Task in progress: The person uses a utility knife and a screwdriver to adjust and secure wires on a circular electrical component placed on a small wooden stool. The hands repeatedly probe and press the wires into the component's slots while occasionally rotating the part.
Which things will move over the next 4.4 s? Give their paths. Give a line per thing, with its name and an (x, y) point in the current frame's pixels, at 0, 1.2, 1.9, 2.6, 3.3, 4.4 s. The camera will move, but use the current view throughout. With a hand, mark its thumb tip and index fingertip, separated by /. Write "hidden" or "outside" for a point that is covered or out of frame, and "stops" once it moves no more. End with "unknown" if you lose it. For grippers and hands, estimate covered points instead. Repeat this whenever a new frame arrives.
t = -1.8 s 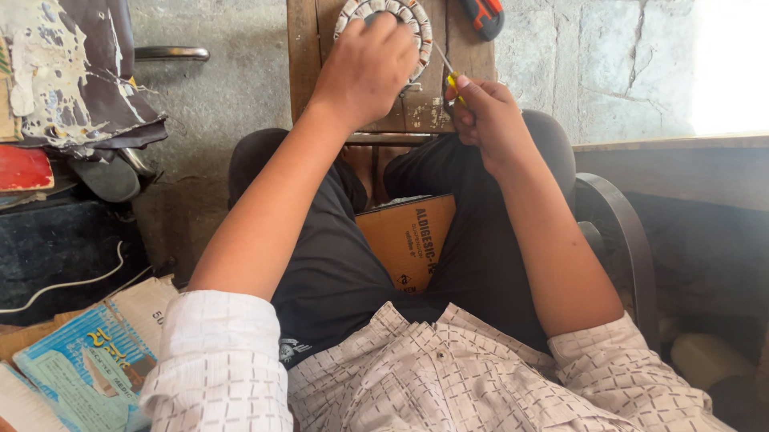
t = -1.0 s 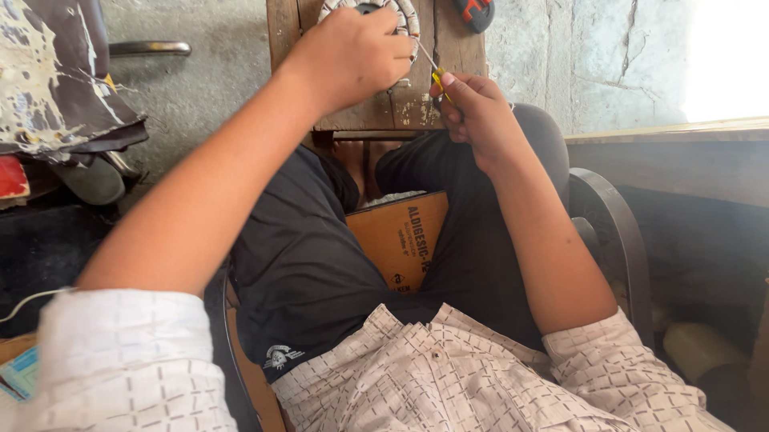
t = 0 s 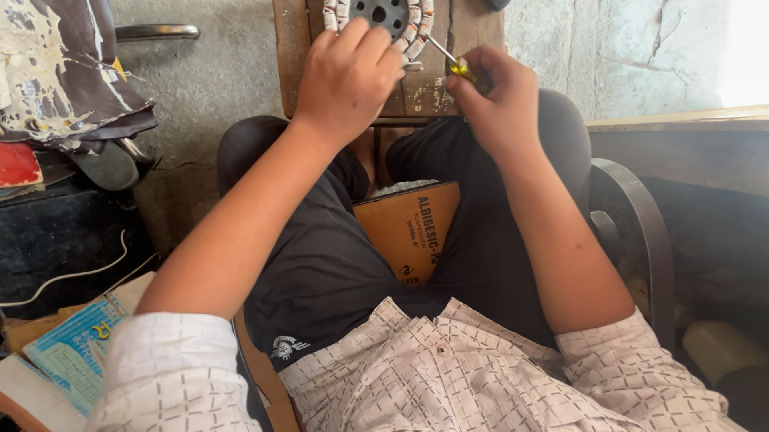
small yellow-handled screwdriver: (458, 66) (438, 40) (424, 58) (444, 77) (435, 68) (418, 64)
left hand: (397, 69)/(392, 59) (398, 65)/(387, 67) (388, 68)/(391, 66) (390, 69)/(380, 67) stops
right hand: (450, 81)/(458, 71) (435, 47)/(446, 43) (421, 61)/(442, 64) (431, 80)/(448, 68) (430, 70)/(451, 75) (415, 64)/(447, 85)

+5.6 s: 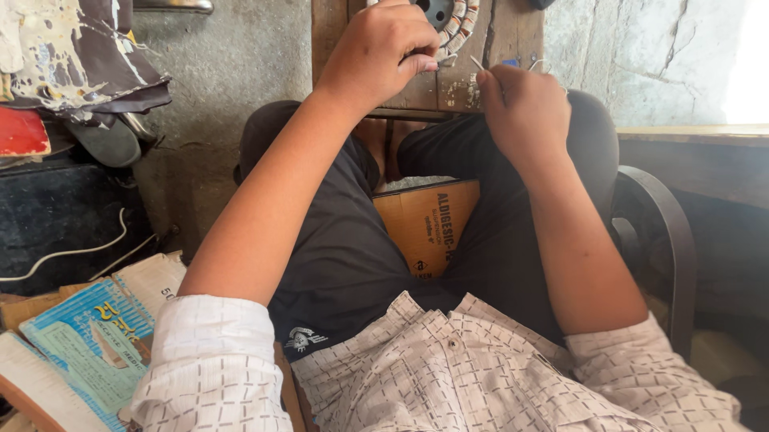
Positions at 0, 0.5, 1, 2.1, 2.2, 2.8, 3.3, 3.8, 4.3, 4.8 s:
small yellow-handled screwdriver: (483, 71) (472, 68) (455, 62) (487, 59) (477, 53) (494, 44) (491, 45) (494, 47) (488, 87) (479, 76)
left hand: (442, 66)/(427, 52) (439, 66)/(429, 50) (431, 70)/(437, 45) (433, 68)/(434, 49) (433, 69)/(436, 49) (435, 68)/(435, 49) (433, 66)/(438, 54) (429, 63)/(445, 49) (430, 69)/(435, 56) (435, 67)/(432, 58)
right hand: (480, 72)/(491, 93) (468, 75)/(481, 82) (457, 65)/(458, 57) (459, 62)/(483, 38) (452, 62)/(478, 40) (464, 52)/(493, 52) (461, 56)/(485, 52) (479, 56)/(498, 29) (478, 89)/(479, 76) (462, 81)/(467, 64)

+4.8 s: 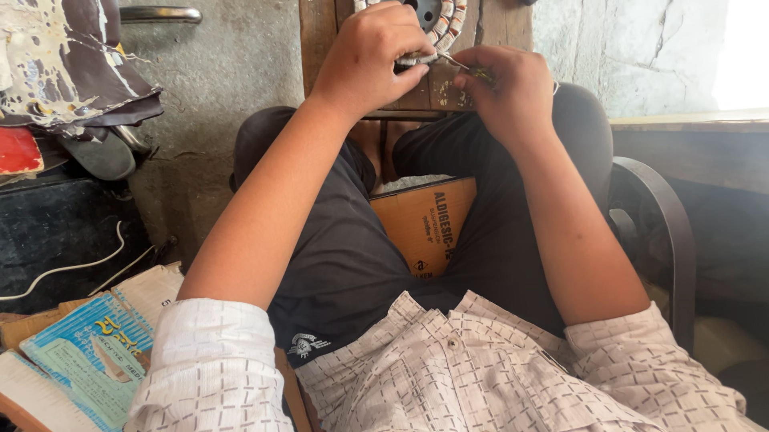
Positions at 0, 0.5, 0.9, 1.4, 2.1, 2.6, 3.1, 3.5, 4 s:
small yellow-handled screwdriver: (471, 71) (468, 66) (499, 61) (476, 71) (474, 70) (470, 67) (456, 58) (446, 51) hidden
right hand: (454, 76)/(459, 59) (449, 74)/(453, 62) (488, 46)/(493, 44) (462, 58)/(468, 62) (462, 61)/(468, 63) (445, 56)/(453, 56) (445, 41)/(452, 62) (447, 44)/(460, 67) (456, 49)/(467, 69)

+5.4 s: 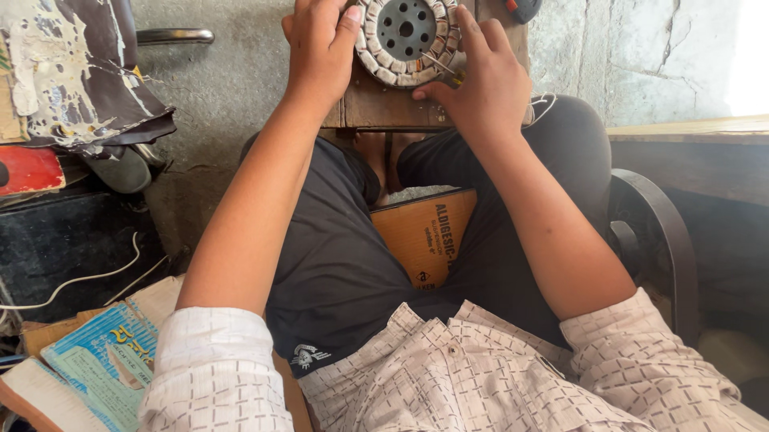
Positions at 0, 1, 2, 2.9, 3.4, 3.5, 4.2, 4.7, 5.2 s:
round motor stator with white coils: (406, 30) (407, 27) (408, 28) (406, 31) (411, 28) (411, 30) (409, 38) (410, 43) (411, 45)
small yellow-handled screwdriver: (452, 73) (489, 47) (464, 65) (458, 73) (465, 79) (461, 78) (462, 108) (510, 49) (509, 51)
left hand: (355, 10)/(356, 1) (376, 24)/(378, 25) (380, 31)/(363, 4) (377, 27)/(365, 1) (426, 88)/outside (423, 89)/outside (412, 106)/outside (408, 111)/outside (433, 97)/outside
right hand: (418, 95)/(464, 10) (471, 50)/(474, 33) (475, 68)/(474, 74) (449, 70)/(454, 69) (459, 79)/(461, 77) (458, 80)/(462, 81) (465, 105)/(466, 111) (506, 49)/(492, 55) (489, 53)/(487, 49)

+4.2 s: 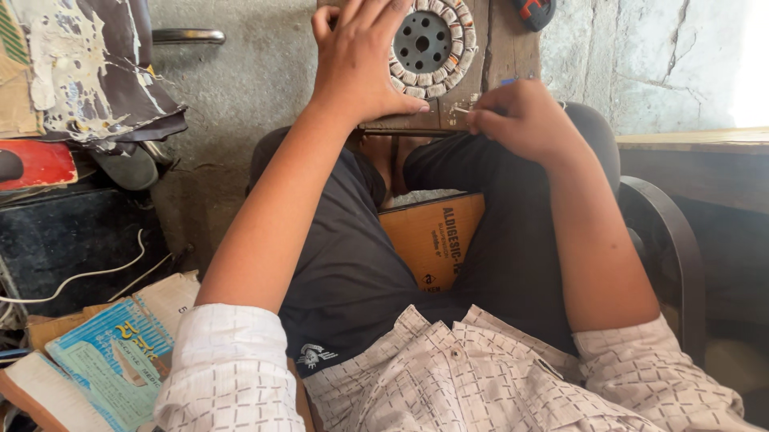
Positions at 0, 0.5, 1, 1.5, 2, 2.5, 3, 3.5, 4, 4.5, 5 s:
small yellow-handled screwdriver: (472, 113) (522, 56) (520, 59) (518, 60) (497, 73) (503, 68) (510, 63) (521, 54) (517, 58) stops
left hand: (423, 110)/outside (419, 115)/outside (444, 102)/outside (428, 109)/outside (417, 42)/outside (365, 12)/(372, 14) (378, 37)/(376, 45) (376, 54)/(374, 60) (378, 53)/(371, 62) (385, 47)/(375, 60) (381, 49)/(374, 54)
right hand: (475, 111)/(476, 116) (518, 57)/(503, 62) (501, 60)/(499, 56) (489, 68)/(496, 55) (474, 90)/(489, 83) (487, 86)/(496, 83) (490, 76)/(495, 76) (499, 60)/(498, 62) (494, 64)/(493, 63) stops

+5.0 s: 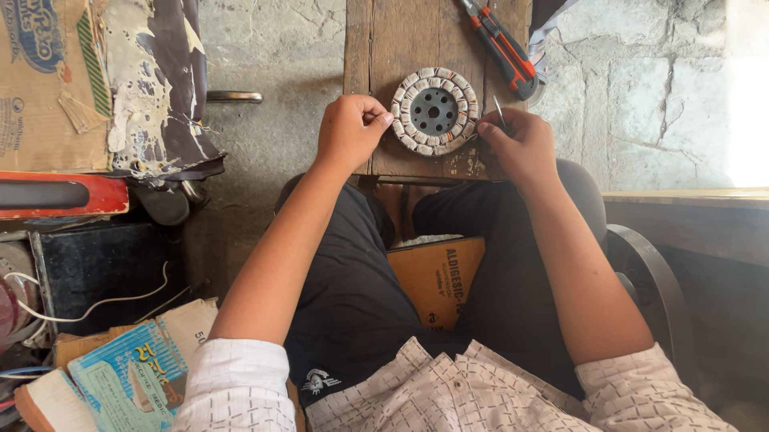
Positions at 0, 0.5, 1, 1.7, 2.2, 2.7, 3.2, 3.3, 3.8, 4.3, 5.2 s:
round motor stator with white coils: (434, 112) (434, 112) (429, 116) (432, 117) (434, 121) (447, 128) (443, 125) (442, 122) (449, 122) (442, 117) (447, 114)
small yellow-handled screwdriver: (503, 124) (524, 111) (498, 131) (505, 128) (504, 129) (508, 128) (504, 127) (505, 125) (510, 121) stops
left hand: (390, 115)/(385, 119) (428, 126)/(418, 110) (442, 148)/(438, 136) (455, 157)/(453, 143) (462, 158)/(461, 159) (465, 157)/(474, 155) (469, 162)/(469, 156) (471, 157)/(469, 150) (465, 148)/(477, 146) (468, 153)/(467, 148) (463, 150)/(463, 148)
right hand: (484, 127)/(484, 127) (496, 117)/(496, 112) (482, 138)/(474, 128) (489, 135)/(479, 125) (489, 138)/(480, 129) (496, 140)/(485, 133) (488, 136)/(483, 132) (489, 131)/(484, 128) (493, 129)/(487, 128) (493, 130)/(489, 129) (497, 124)/(491, 126)

